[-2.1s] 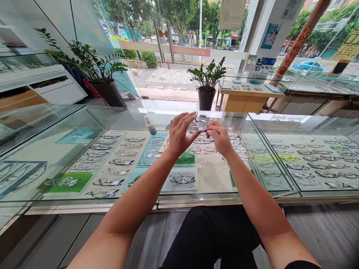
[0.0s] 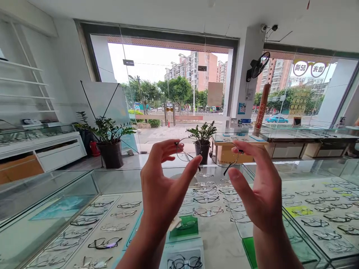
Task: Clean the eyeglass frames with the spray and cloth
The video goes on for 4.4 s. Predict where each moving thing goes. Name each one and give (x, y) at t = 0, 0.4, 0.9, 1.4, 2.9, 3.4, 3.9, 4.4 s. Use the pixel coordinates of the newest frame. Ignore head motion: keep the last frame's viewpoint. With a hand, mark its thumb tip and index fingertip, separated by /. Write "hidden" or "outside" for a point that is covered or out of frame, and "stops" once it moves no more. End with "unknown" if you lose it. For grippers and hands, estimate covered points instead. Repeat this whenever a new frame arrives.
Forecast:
thin black-rimmed round eyeglasses: (209, 152) (212, 154) (211, 152) (210, 152) (214, 149) (217, 150) stops
left hand: (198, 157)/(180, 143) (203, 157)/(184, 144) (206, 157)/(186, 146) (207, 157)/(188, 145) (209, 154)/(192, 144) (209, 153)/(194, 145) (211, 154)/(195, 146) (212, 155)/(194, 147)
right hand: (229, 172)/(236, 144) (227, 167)/(232, 143) (227, 161)/(231, 141) stops

